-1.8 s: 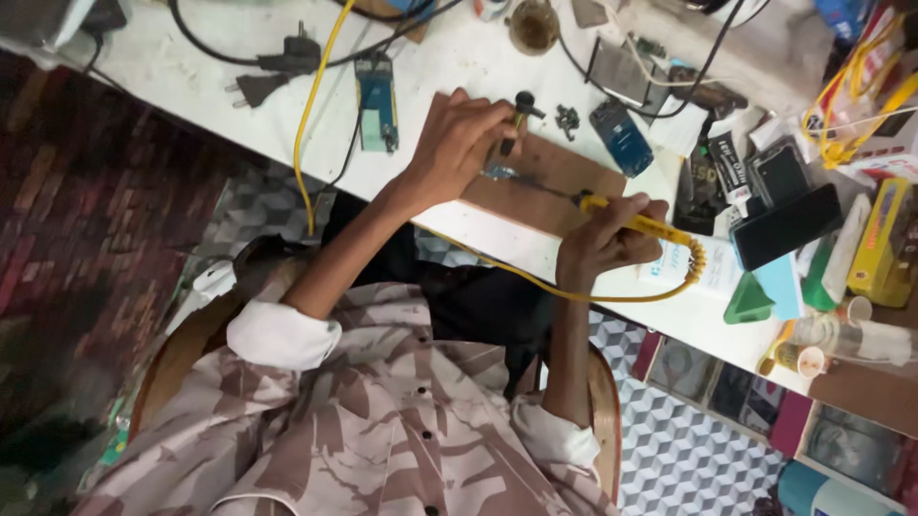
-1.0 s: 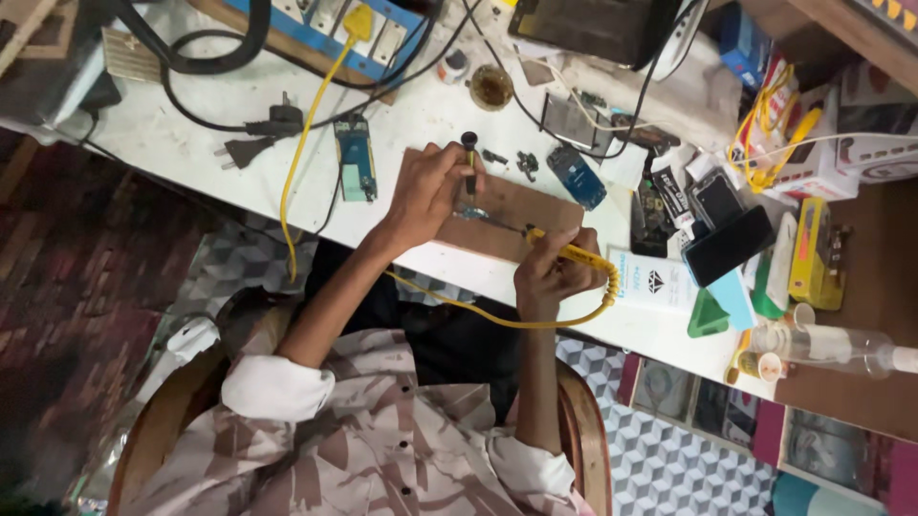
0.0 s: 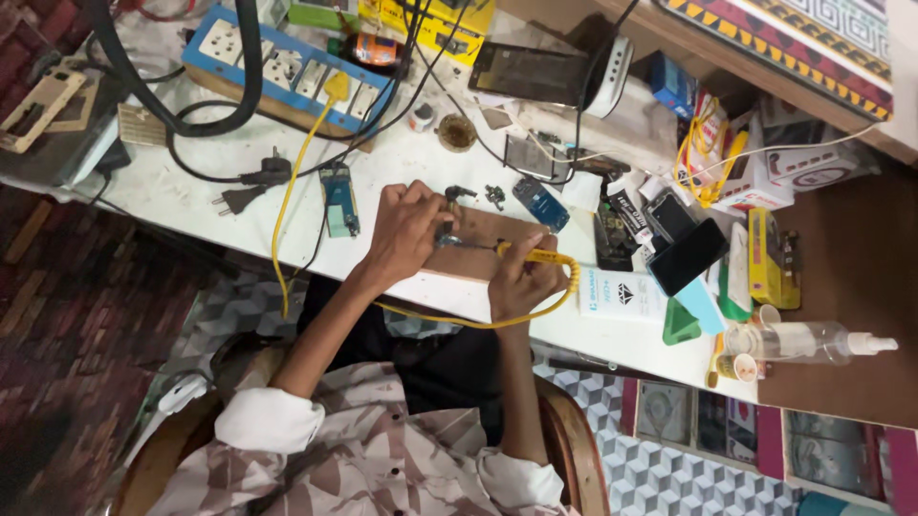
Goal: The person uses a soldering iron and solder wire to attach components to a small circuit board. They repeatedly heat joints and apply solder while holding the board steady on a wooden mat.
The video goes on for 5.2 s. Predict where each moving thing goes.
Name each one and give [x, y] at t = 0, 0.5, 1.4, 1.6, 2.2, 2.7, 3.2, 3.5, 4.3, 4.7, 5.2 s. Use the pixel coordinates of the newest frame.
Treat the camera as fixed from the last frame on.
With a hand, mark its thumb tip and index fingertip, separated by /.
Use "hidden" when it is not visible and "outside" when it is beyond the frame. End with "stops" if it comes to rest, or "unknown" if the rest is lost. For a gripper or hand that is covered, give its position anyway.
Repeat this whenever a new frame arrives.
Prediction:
yellow soldering iron: [516, 251] [526, 266] [533, 190] [534, 193] [529, 196] [507, 198] [533, 196] [570, 227] [556, 264] stops
black and green precision screwdriver: [449, 212] [421, 203] [441, 215] [456, 221] [449, 206] [453, 225] [442, 208] [444, 211] [450, 225] stops
left hand: [426, 221]/[446, 214] [417, 191]/[427, 202] [442, 203]/[450, 210] [456, 212]/[464, 216] [445, 199]/[458, 202] [451, 215]/[462, 220] [437, 202]/[454, 203] [441, 201]/[455, 206] [440, 222]/[453, 223] [440, 228]/[458, 221] [445, 222]/[463, 227]
right hand: [527, 247]/[517, 268] [554, 257]/[546, 261] [538, 198]/[544, 189] [534, 198]/[536, 188] [527, 208]/[526, 193] [516, 203]/[509, 183] [547, 201]/[541, 188] [592, 224]/[570, 221] [589, 254]/[570, 259] stops

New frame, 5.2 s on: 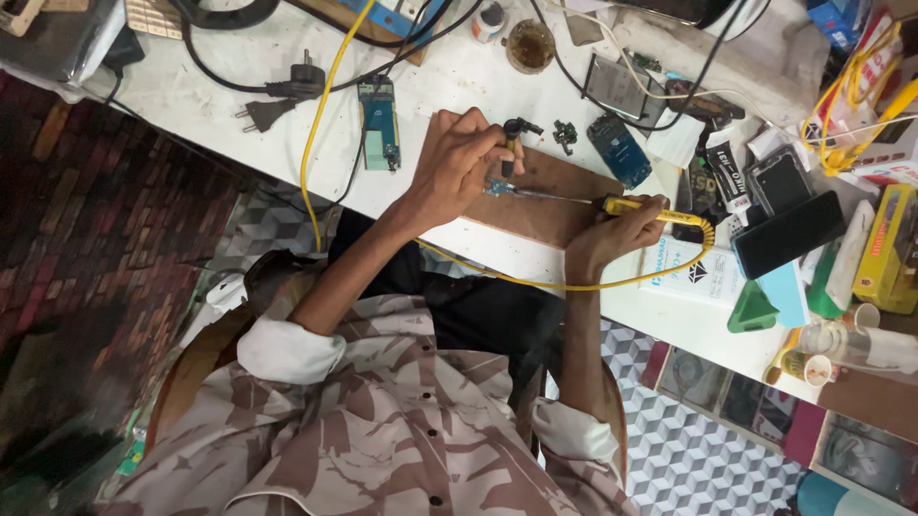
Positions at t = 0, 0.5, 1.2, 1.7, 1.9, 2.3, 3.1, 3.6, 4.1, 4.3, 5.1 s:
yellow soldering iron: [618, 206] [614, 207] [611, 210] [606, 217] [610, 209] [609, 210] [615, 213] [599, 222] [611, 222] [621, 212] [616, 210]
black and green precision screwdriver: [509, 153] [505, 156] [505, 153] [501, 159] [506, 150] [502, 151] [489, 122] [490, 154] [489, 139] [493, 129] [499, 130]
left hand: [495, 146]/[517, 155] [495, 152]/[511, 156] [484, 152]/[508, 153] [488, 154]/[507, 158] [487, 150]/[507, 156] [486, 148]/[506, 152] [486, 108]/[499, 118] [480, 149]/[496, 153] [476, 133]/[494, 133] [478, 124]/[495, 123] [493, 123]/[514, 121]
right hand: [668, 200]/[637, 203] [660, 200]/[630, 206] [653, 207]/[627, 216] [650, 207]/[625, 217] [650, 210]/[625, 218] [646, 209]/[621, 219] [655, 221]/[628, 217] stops

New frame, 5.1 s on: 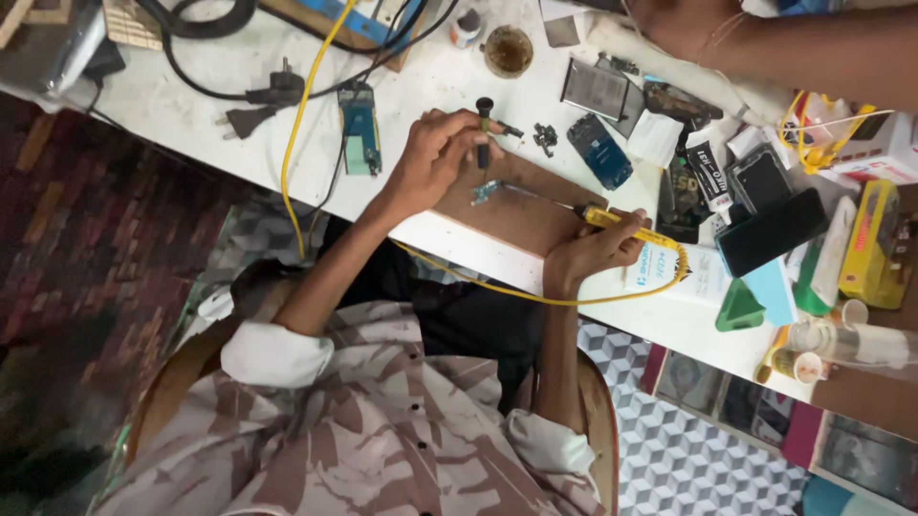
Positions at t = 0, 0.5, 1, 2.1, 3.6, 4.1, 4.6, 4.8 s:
black and green precision screwdriver: [483, 140] [487, 172] [460, 131] [467, 115] [486, 140] stops
left hand: [477, 134]/[497, 132] [481, 161]/[499, 165] [453, 121]/[473, 121] [459, 103]/[475, 102] [482, 126]/[492, 125] stops

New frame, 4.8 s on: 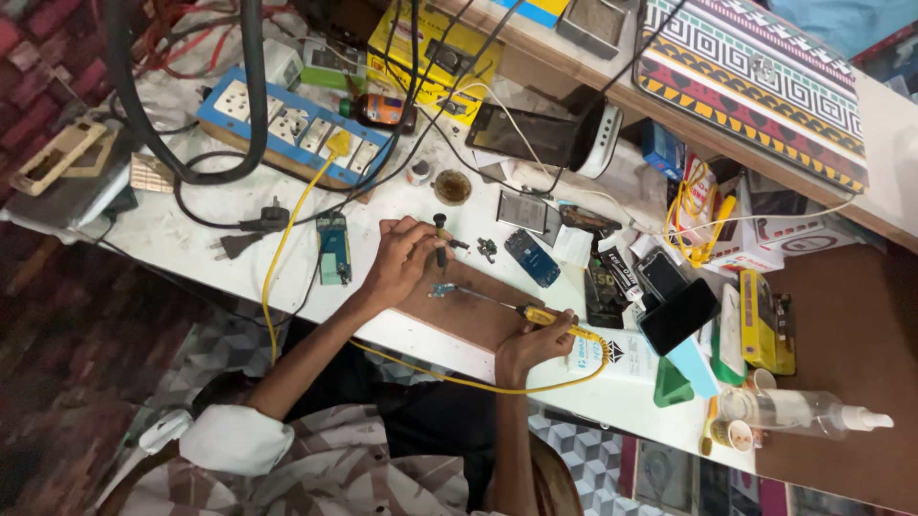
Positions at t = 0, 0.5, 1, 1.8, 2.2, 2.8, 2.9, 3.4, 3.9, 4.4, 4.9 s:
black and green precision screwdriver: [440, 247] [440, 242] [428, 230] [408, 221] [421, 256] [437, 249] [433, 243] [415, 240] [419, 253] [440, 267] [439, 268]
left hand: [433, 236]/[447, 236] [435, 237]/[446, 236] [422, 225]/[435, 223] [403, 210]/[414, 209] [418, 245]/[428, 245] [431, 240]/[443, 241] [430, 230]/[442, 234] [414, 230]/[427, 230] [416, 244]/[429, 241] [428, 263]/[438, 261] [434, 265]/[442, 265]

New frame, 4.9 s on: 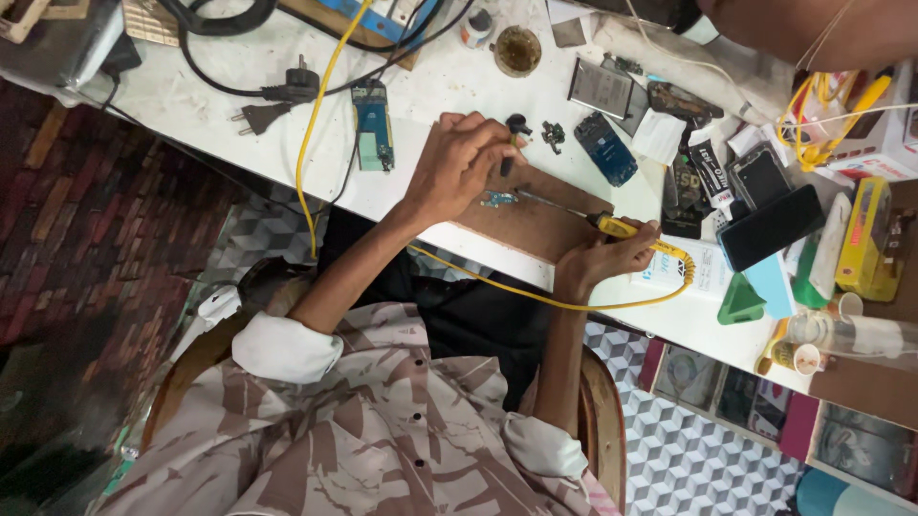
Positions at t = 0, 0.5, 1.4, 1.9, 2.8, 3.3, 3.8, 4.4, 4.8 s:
yellow soldering iron: [614, 226] [614, 228] [611, 234] [608, 238] [579, 205] [599, 238] [725, 224] [647, 290] [617, 248]
black and green precision screwdriver: [509, 152] [506, 145] [512, 160] [516, 162] [516, 159] [516, 144] [485, 123] [503, 142] [502, 154]
left hand: [503, 148]/[513, 149] [504, 132]/[511, 140] [501, 152]/[521, 155] [504, 156]/[530, 158] [504, 152]/[519, 155] [507, 127]/[514, 137] [476, 110]/[492, 123] [492, 136]/[507, 135] [492, 151]/[511, 152]
right hand: [662, 226]/[634, 221] [660, 233]/[634, 230] [655, 238]/[628, 233] [652, 236]/[626, 237] [594, 194]/[587, 211] [663, 253]/[657, 241] [722, 278]/[675, 255] [713, 292]/[672, 285] [678, 272]/[635, 269]

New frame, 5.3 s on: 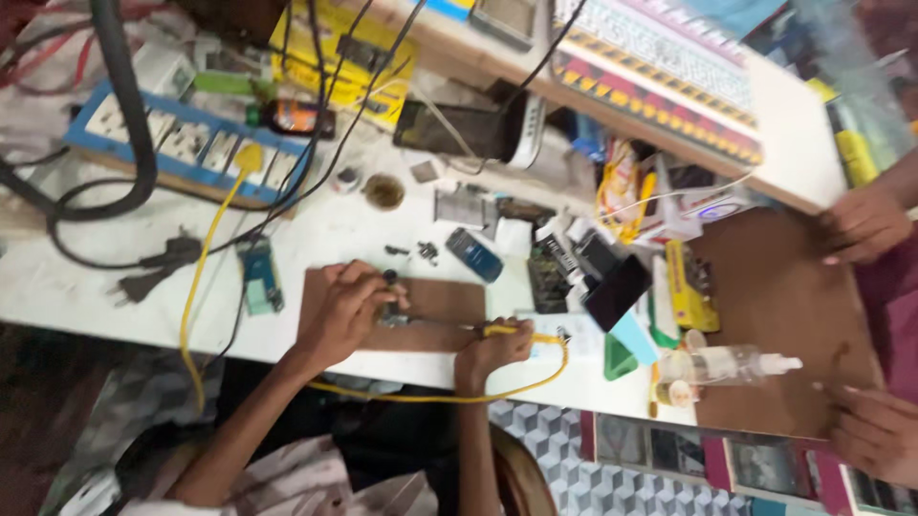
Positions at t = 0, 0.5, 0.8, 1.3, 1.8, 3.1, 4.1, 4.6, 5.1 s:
yellow soldering iron: [498, 330] [512, 315] [502, 310] [499, 308] [499, 304] [502, 312] [498, 309] [494, 302] [492, 301]
black and green precision screwdriver: [390, 297] [378, 271] [385, 274] [390, 280] [384, 273] [371, 265] [390, 281] [371, 266] [380, 277]
left hand: [385, 287]/[392, 287] [370, 269]/[372, 266] [380, 265]/[383, 269] [381, 280]/[394, 278] [377, 273]/[390, 269] [370, 263]/[379, 263] [385, 275]/[396, 276] [365, 259]/[379, 258] [379, 271]/[390, 268]
right hand: [528, 315]/[509, 314] [505, 315]/[535, 311] [539, 307]/[518, 311] [540, 299]/[516, 302] [541, 299]/[519, 304] [539, 299]/[520, 306] [536, 297]/[518, 305] [536, 293]/[507, 301] [535, 288]/[507, 297]

